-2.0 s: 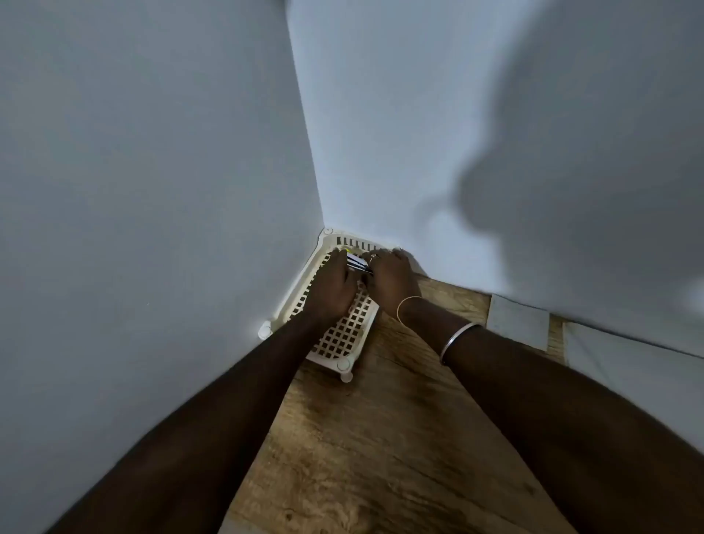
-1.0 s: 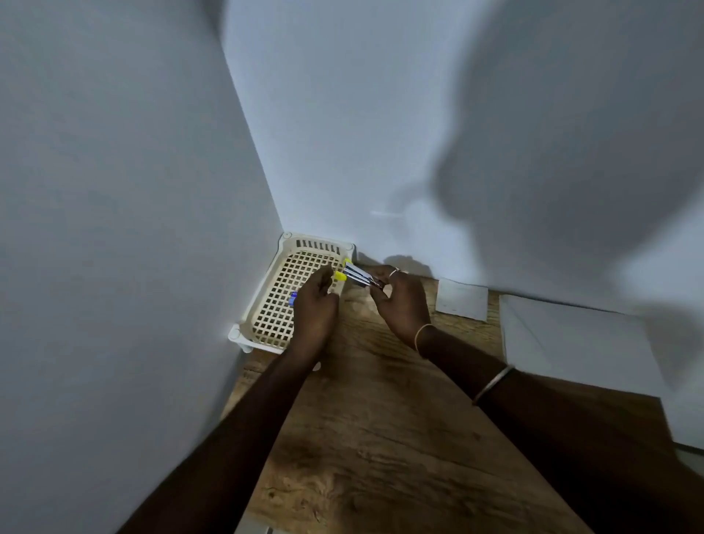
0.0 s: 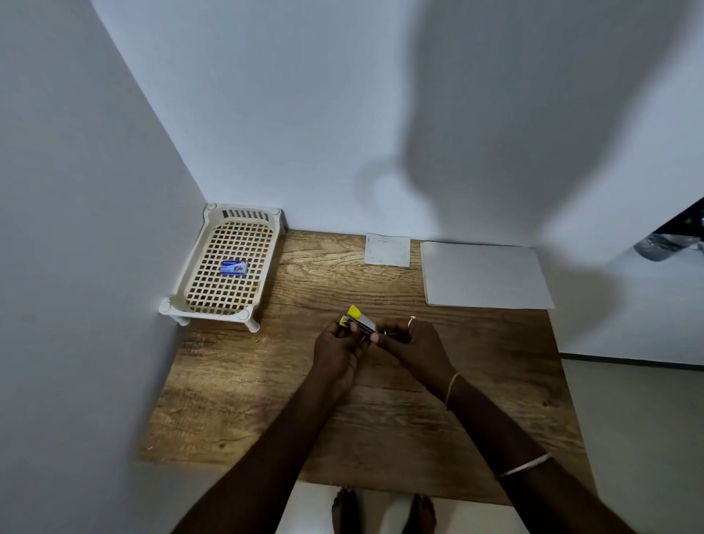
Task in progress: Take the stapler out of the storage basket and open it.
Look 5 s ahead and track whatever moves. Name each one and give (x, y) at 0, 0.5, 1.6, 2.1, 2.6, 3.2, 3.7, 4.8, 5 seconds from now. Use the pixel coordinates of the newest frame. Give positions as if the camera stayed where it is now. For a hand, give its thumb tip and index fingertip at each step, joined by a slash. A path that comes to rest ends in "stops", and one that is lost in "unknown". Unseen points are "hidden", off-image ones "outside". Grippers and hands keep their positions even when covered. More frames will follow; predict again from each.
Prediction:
yellow and silver stapler: (362, 325) (354, 302) (341, 300) (341, 305) (360, 294) (360, 285) (369, 279) (382, 302) (383, 306)
left hand: (359, 327)/(361, 319) (356, 309)/(354, 301) (358, 308)/(351, 289) (360, 319)/(352, 301) (338, 295)/(328, 289) (336, 293)/(322, 283) (347, 294)/(333, 285) (361, 295)/(376, 287) (364, 303)/(378, 295)
right hand: (373, 335)/(372, 325) (366, 309)/(364, 300) (341, 289)/(344, 273) (345, 296)/(354, 298) (383, 267)/(381, 260) (409, 281)/(413, 273) (369, 284)/(376, 283) (386, 295)/(365, 289) (388, 303)/(369, 297)

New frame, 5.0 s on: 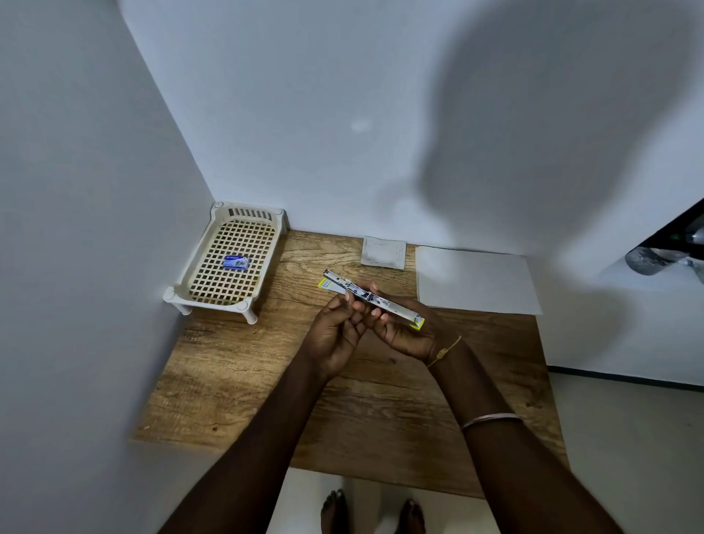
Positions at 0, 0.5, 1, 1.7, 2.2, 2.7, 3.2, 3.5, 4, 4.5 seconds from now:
yellow and silver stapler: (372, 299) (365, 304) (333, 290) (358, 316) (362, 314) (363, 318) (359, 319) (367, 322) (373, 323) (341, 291)
left hand: (354, 296)/(368, 290) (356, 305)/(357, 296) (358, 319)/(356, 295) (354, 322)/(352, 302) (357, 322)/(358, 299) (356, 324)/(359, 302) (363, 337)/(369, 304) (368, 339)/(373, 310) (368, 335)/(375, 302) (357, 328)/(362, 301)
right hand: (377, 297)/(358, 290) (373, 270)/(374, 268) (336, 279)/(324, 272) (330, 289)/(322, 279) (332, 288)/(328, 282) (344, 299)/(349, 296) (355, 307)/(360, 303) (364, 307)/(365, 304) (363, 316)/(367, 304) (353, 309)/(359, 303)

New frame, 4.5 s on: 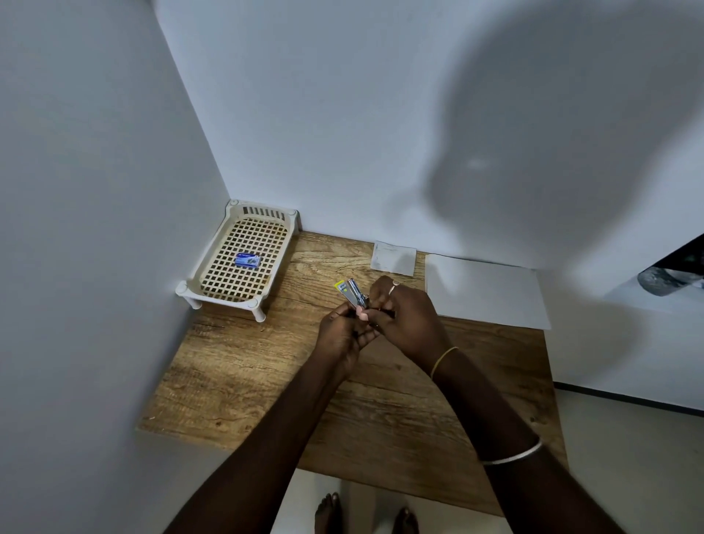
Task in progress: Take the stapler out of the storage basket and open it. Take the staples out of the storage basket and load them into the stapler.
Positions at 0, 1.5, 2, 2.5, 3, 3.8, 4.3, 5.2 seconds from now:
yellow and silver stapler: (355, 295) (389, 329) (392, 361) (388, 362) (385, 365) (374, 355) stops
small blue staple box: (248, 260) (248, 260) (248, 260) (248, 260) (248, 260) (248, 260) (249, 259) (330, 295)
left hand: (367, 333)/(374, 305) (366, 334)/(361, 330) (361, 358)/(359, 352) (361, 358)/(357, 352) (356, 361)/(349, 351) (235, 268)/(235, 261) (234, 264)/(237, 253) (322, 304)/(319, 284)
right hand: (365, 313)/(372, 307) (403, 345)/(404, 326) (407, 376)/(406, 362) (405, 375)/(405, 361) (403, 375)/(403, 359) (278, 277)/(282, 266) (257, 261)/(259, 245) (340, 307)/(351, 274)

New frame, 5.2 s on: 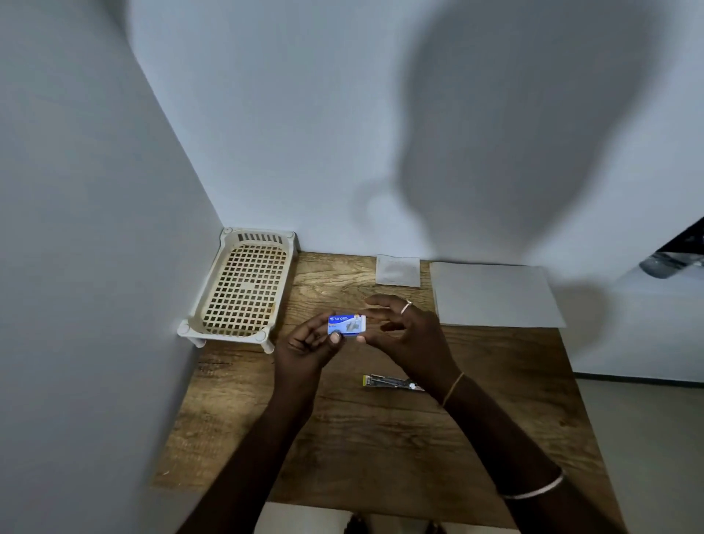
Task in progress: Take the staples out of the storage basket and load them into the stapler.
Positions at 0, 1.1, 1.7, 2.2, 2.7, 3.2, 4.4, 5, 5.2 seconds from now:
small blue staple box: (347, 325) (366, 344) (363, 342) (362, 342) (361, 341) (363, 342) (363, 354) stops
left hand: (340, 335)/(332, 313) (359, 353)/(352, 329) (358, 351)/(349, 328) (356, 351)/(348, 329) (357, 353)/(346, 327) (357, 350)/(348, 324) (354, 360)/(352, 338) (357, 360)/(357, 342) (357, 362)/(357, 343)
right hand: (359, 337)/(366, 300) (385, 360)/(393, 358) (384, 352)/(390, 351) (380, 357)/(381, 339) (383, 351)/(381, 338) (384, 354)/(383, 341) (384, 361)/(389, 358) (393, 363)/(385, 353) (393, 362)/(383, 356)

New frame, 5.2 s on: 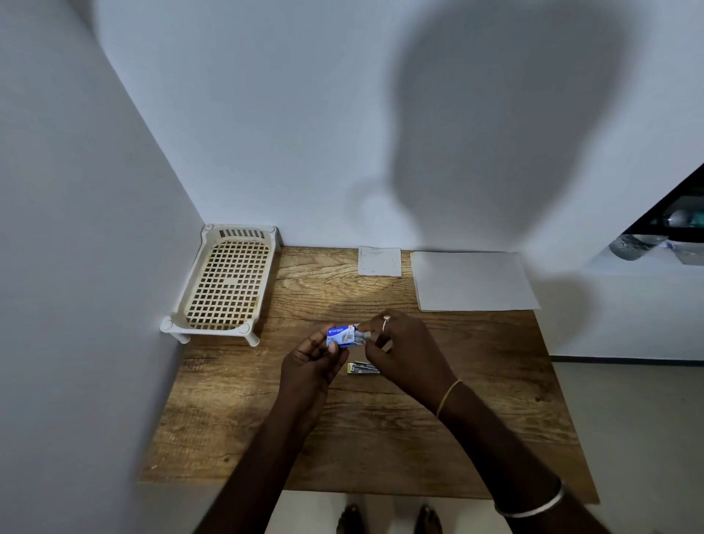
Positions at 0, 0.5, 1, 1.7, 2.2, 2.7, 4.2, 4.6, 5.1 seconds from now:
small blue staple box: (342, 336) (343, 338) (346, 343) (345, 348) (345, 345) (344, 345) (342, 345) (341, 358) (316, 399)
left hand: (335, 345)/(335, 328) (339, 346)/(338, 329) (341, 349)/(341, 331) (342, 352)/(341, 335) (342, 350)/(342, 334) (343, 354)/(341, 335) (340, 352)/(337, 334) (339, 363)/(337, 346) (321, 407)/(314, 389)
right hand: (368, 342)/(358, 337) (370, 344)/(369, 344) (376, 347)/(380, 344) (373, 344)/(372, 343) (367, 336)/(358, 326) (351, 350)/(371, 347) (360, 347)/(361, 353) (362, 360)/(365, 363) (341, 393)/(341, 389)

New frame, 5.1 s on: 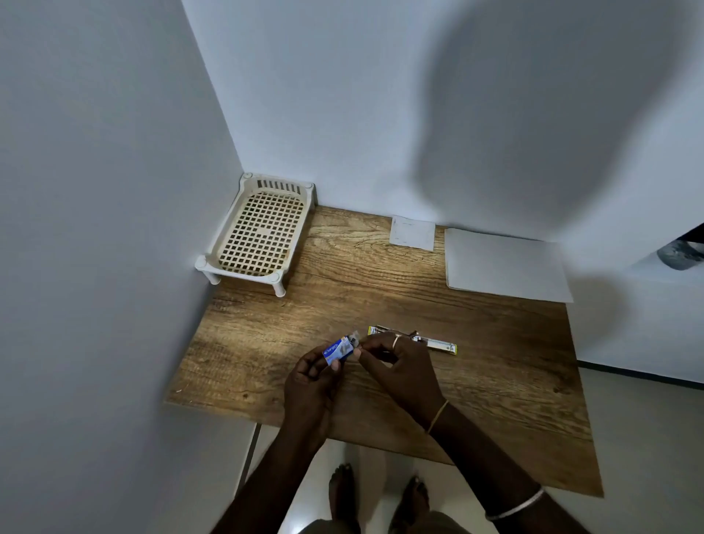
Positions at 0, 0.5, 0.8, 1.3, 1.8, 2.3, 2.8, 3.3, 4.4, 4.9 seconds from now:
yellow and silver stapler: (414, 339) (414, 339) (414, 339) (414, 339) (414, 339) (414, 339) (414, 339) (414, 339) (392, 327) (389, 322)
small blue staple box: (339, 350) (319, 371) (321, 380) (323, 386) (322, 386) (332, 378) (332, 378) (332, 378) hidden hidden
strip of metal staples: hidden hidden hidden hidden hidden (374, 374) (399, 365) (397, 362) (398, 332) (391, 331)
left hand: (338, 363)/(332, 347) (328, 382)/(317, 373) (335, 392)/(320, 387) (336, 393)/(320, 385) (339, 398)/(319, 372) (370, 380)/(377, 365) (397, 372)/(400, 356) (393, 363)/(401, 356) (366, 342)/(372, 316) (380, 334)/(378, 318)
right hand: (360, 351)/(360, 348) (337, 371)/(335, 364) (337, 377)/(336, 381) (339, 381)/(333, 376) (357, 378)/(357, 378) (378, 369)/(377, 378) (402, 367)/(394, 357) (400, 362)/(388, 355) (394, 334)/(390, 324) (384, 333)/(385, 325)

